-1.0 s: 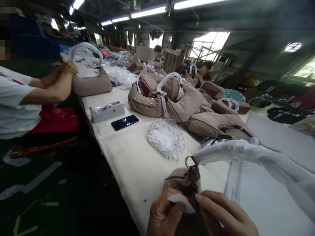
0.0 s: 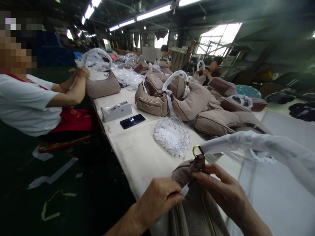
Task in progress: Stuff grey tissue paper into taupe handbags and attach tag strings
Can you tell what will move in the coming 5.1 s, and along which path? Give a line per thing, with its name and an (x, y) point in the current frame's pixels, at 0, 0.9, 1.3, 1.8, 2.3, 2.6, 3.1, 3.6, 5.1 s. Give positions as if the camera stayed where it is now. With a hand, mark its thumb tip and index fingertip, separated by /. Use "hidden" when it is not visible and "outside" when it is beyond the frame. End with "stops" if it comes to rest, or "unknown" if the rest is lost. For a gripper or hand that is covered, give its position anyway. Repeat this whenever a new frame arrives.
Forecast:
taupe corduroy handbag with wrapped strap: (194, 206) (197, 208) (195, 209) (200, 206) (194, 210) (193, 199) (196, 191) (203, 197) hidden
small white tissue paper piece: (184, 191) (184, 192) (189, 187) (194, 179) (202, 162) (192, 163) (192, 164) (191, 167) hidden
left hand: (184, 198)/(182, 203) (183, 198)/(182, 204) (187, 192)/(185, 196) (197, 177)/(198, 181) (202, 165)/(205, 170) (194, 165)/(195, 167) (194, 166)/(198, 163) (191, 167)/(197, 170) unknown
right hand: (205, 180)/(194, 175) (207, 180)/(198, 175) (206, 181)/(195, 175) (211, 180)/(203, 175) (207, 170)/(198, 160) (202, 165)/(199, 165) (201, 164)/(202, 171) (207, 173)/(197, 167) (249, 169)/(242, 169)

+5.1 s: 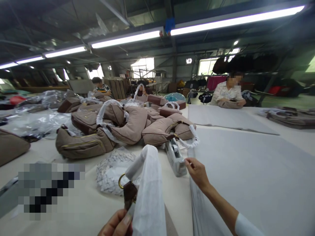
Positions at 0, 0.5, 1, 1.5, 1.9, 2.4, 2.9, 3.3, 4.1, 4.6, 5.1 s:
strip of clear tape: (182, 161) (183, 153) (171, 173) (143, 219) (146, 215) (149, 210) (152, 206) (141, 226) (142, 210) (146, 206) hidden
right hand: (185, 162)/(183, 164) (182, 155)/(183, 158) unknown

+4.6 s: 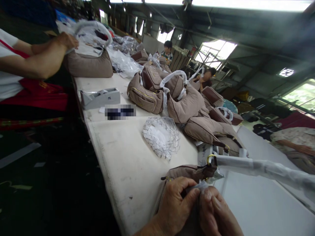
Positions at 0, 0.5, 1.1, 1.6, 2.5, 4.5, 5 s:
small white tissue paper piece: (201, 187) (200, 186) (199, 186) (197, 185) (193, 195) (205, 214) (204, 206)
left hand: (198, 189)/(201, 191) (197, 189)/(200, 192) (197, 190)/(202, 192) (194, 181)/(195, 192) (197, 190)/(188, 194) (209, 206)/(208, 217) (203, 204)/(205, 211)
right hand: (211, 195)/(205, 201) (208, 192)/(204, 201) (201, 186)/(204, 201) (200, 187)/(199, 201) (190, 190)/(188, 193) (215, 207)/(199, 194) (219, 218)/(207, 212)

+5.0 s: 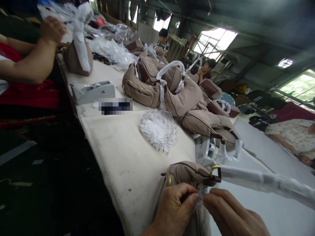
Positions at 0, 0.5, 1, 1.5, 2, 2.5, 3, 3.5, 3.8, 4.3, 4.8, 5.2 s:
taupe corduroy handbag with wrapped strap: (185, 206) (186, 208) (188, 211) (190, 214) (188, 204) (195, 189) (167, 172) (186, 183) (200, 197) (194, 208) (179, 200) (178, 202)
small white tissue paper piece: (200, 195) (201, 202) (201, 201) (202, 208) (206, 185) hidden hidden hidden hidden hidden hidden hidden
small white tissue paper piece: hidden hidden hidden hidden hidden hidden hidden (241, 150) (219, 160) (183, 176) (163, 171) (166, 168)
left hand: (199, 194)/(201, 200) (201, 192)/(196, 191) (203, 196)/(201, 203) (186, 186)/(186, 174) (177, 176)/(177, 165) (176, 169)/(177, 175) (145, 166)/(144, 167) (168, 167)/(167, 164) (179, 172)/(181, 171) (187, 174)/(187, 174) (163, 174)/(161, 177) (168, 173)/(166, 173)
right hand: (215, 206)/(203, 201) (199, 212)/(190, 201) (209, 207)/(201, 206) (201, 186)/(194, 193) (203, 206)/(193, 194) (209, 153)/(213, 143) (159, 130)/(162, 134) (227, 142)/(221, 150) unknown

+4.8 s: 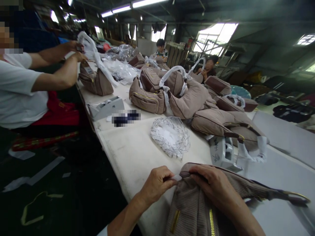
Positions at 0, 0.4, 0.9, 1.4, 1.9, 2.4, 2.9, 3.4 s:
taupe corduroy handbag with wrapped strap: (198, 208) (197, 211) (193, 211) (190, 211) (187, 211) (188, 211) (194, 214) (203, 217)
small white tissue paper piece: (177, 178) (180, 175) (181, 171) (178, 163) (172, 168) (170, 171) (177, 178) hidden
left hand: (177, 181)/(175, 184) (183, 180)/(181, 180) (183, 172)/(180, 176) (182, 169)/(182, 169) (174, 172)/(177, 173) (174, 174)/(176, 172) (176, 179)/(179, 178) (176, 181)/(182, 186)
right hand: (193, 174)/(187, 175) (190, 174)/(184, 177) (192, 176)/(181, 163) (185, 171)/(176, 162) (180, 171)/(173, 162) (180, 172)/(179, 181) (186, 181)/(183, 187) (185, 178)/(185, 184)

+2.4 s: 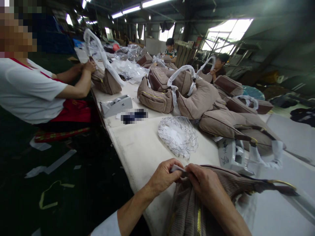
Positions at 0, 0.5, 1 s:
taupe corduroy handbag with wrapped strap: (196, 210) (202, 214) (212, 217)
small white tissue paper piece: (178, 169) (184, 177) hidden
left hand: (182, 173)/(184, 171) (184, 177)/(187, 177) (184, 180)/(191, 185)
right hand: (188, 172)/(187, 180) (194, 180)/(191, 186) (193, 177)/(193, 183)

